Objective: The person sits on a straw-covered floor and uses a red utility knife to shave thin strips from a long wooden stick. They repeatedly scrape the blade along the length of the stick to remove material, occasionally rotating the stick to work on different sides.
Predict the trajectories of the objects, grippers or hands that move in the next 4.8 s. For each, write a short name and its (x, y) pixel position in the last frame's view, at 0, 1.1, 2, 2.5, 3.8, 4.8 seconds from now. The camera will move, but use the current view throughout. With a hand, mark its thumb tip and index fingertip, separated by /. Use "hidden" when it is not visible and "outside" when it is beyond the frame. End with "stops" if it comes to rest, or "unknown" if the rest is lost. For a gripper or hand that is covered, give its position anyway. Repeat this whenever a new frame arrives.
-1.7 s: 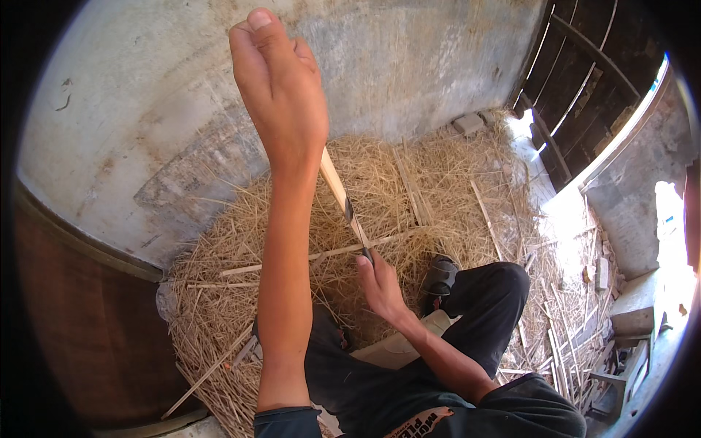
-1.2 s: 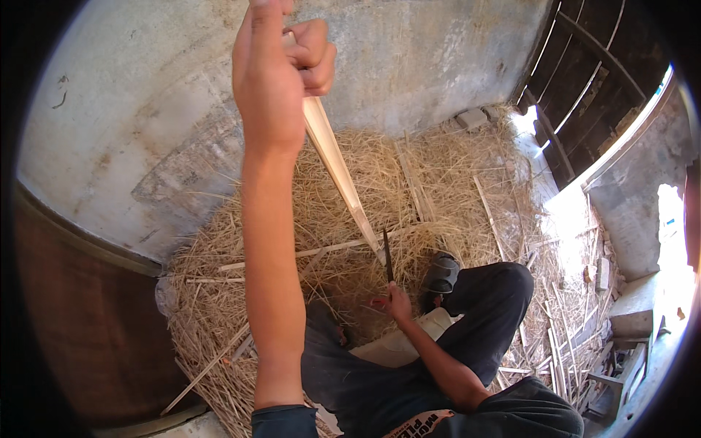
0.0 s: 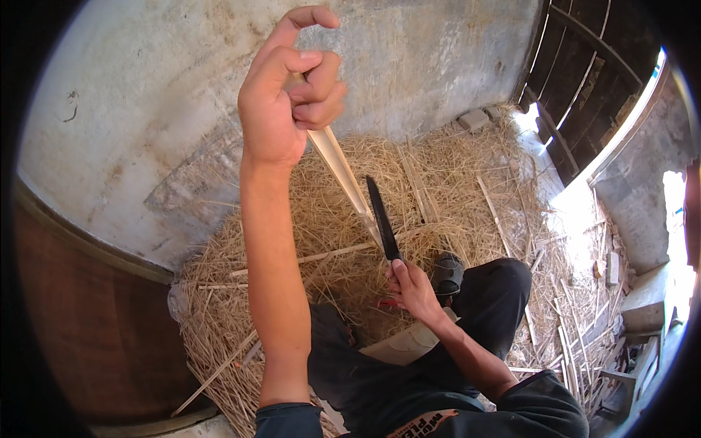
long split bamboo stick: (342, 173) (338, 177) (328, 181) (327, 182) (325, 192) (304, 261)
large black knife: (383, 224) (383, 234) (421, 226) (432, 217) (396, 270) (488, 198)
left hand: (303, 56)/(334, 21) (293, 59)/(313, 35) (273, 62)/(283, 49) (268, 65)/(277, 55) (253, 85)/(263, 73) (69, 320)/(64, 315)
right hand: (397, 260)/(388, 275) (393, 264)/(390, 276) (410, 263)/(403, 272) (428, 253)/(414, 268) (397, 292)/(397, 304) (461, 209)/(460, 218)

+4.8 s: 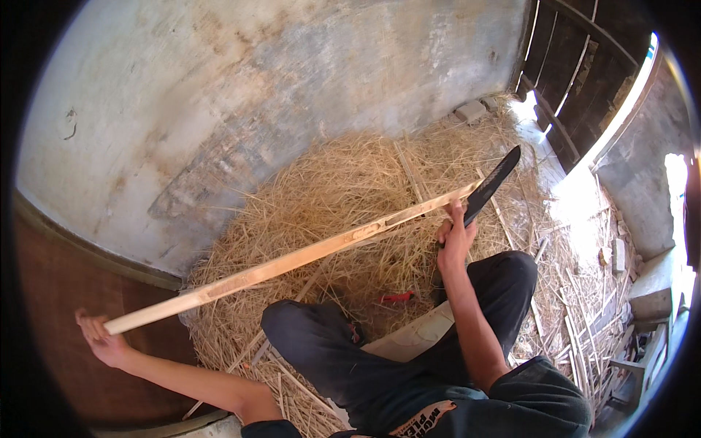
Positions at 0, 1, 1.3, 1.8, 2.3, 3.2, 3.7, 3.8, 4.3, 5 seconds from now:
long split bamboo stick: (301, 257) (381, 213) (364, 209) (298, 215) (222, 180) (270, 159) (261, 130) (258, 120) (245, 117) (283, 117)
large black knife: (486, 189) (563, 166) (559, 177) (479, 198) (439, 245) (372, 211) (381, 205) (387, 201) (388, 187) (370, 223)
left hand: (80, 323)/(76, 318) (180, 285)/(193, 269) (181, 297)/(205, 266) (204, 243)/(224, 209) (228, 183)/(260, 181) (299, 161)/(311, 184) (274, 139)/(304, 122) (264, 126)/(289, 110) (220, 111)/(256, 133) (249, 113)/(291, 140)
right hand: (459, 202)/(459, 211) (543, 156)/(540, 156) (539, 162)/(537, 170) (459, 186)/(457, 190) (426, 264)/(422, 275) (379, 244)/(372, 256) (387, 238)/(376, 250) (391, 235)/(379, 246) (395, 226)/(382, 238) (386, 244)/(384, 254)

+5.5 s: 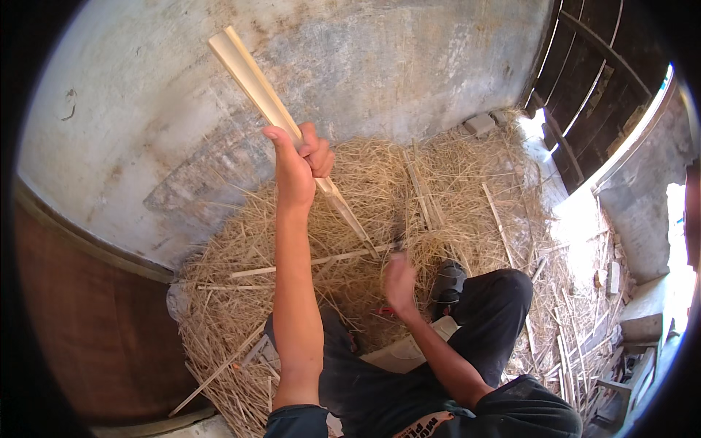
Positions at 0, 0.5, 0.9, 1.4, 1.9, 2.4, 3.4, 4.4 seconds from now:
long split bamboo stick: (289, 129) (303, 130) (299, 132) (301, 134) (301, 132) (303, 133) (244, 151) (281, 154)
large black knife: (398, 228) (431, 201) (392, 253) (369, 238) (384, 272) (369, 252) (387, 250) (382, 191)
left hand: (256, 127)/(299, 157) (276, 128)/(314, 158) (270, 128)/(310, 157) (274, 133)/(312, 160) (279, 132)/(313, 161) (281, 126)/(314, 156) (196, 135)/(244, 148) (266, 142)/(295, 161)
right hand: (388, 258)/(386, 268) (400, 245)/(396, 244) (394, 277)/(391, 290) (377, 264)/(374, 280) (386, 287)/(384, 298) (381, 263)/(384, 271) (390, 279)/(386, 293) (384, 236)/(378, 244)

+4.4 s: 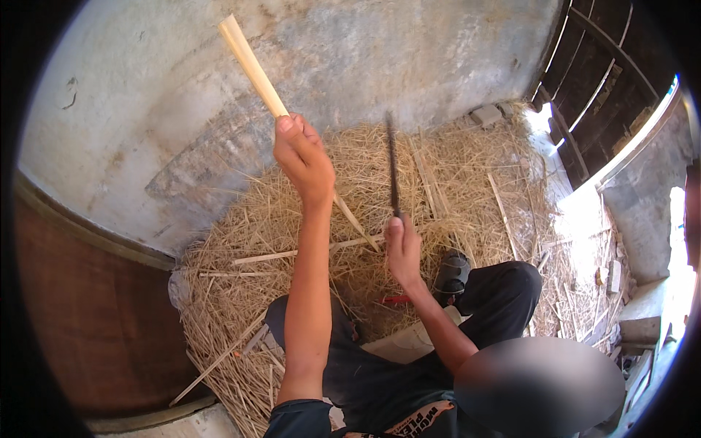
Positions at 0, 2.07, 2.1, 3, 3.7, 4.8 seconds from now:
long split bamboo stick: (294, 131) (292, 130) (294, 127) (248, 200) (252, 203) (232, 215)
large black knife: (393, 175) (379, 252) (386, 252) (365, 252) (368, 251) (379, 249)
left hand: (279, 119)/(308, 139) (274, 131)/(307, 145) (276, 128)/(310, 142) (202, 185)/(240, 193) (204, 186)/(241, 192) (174, 208)/(215, 209)
right hand: (394, 221)/(387, 230) (386, 268)/(387, 275) (386, 273)/(389, 278) (372, 273)/(373, 284) (368, 271)/(370, 276) (387, 266)/(385, 275)

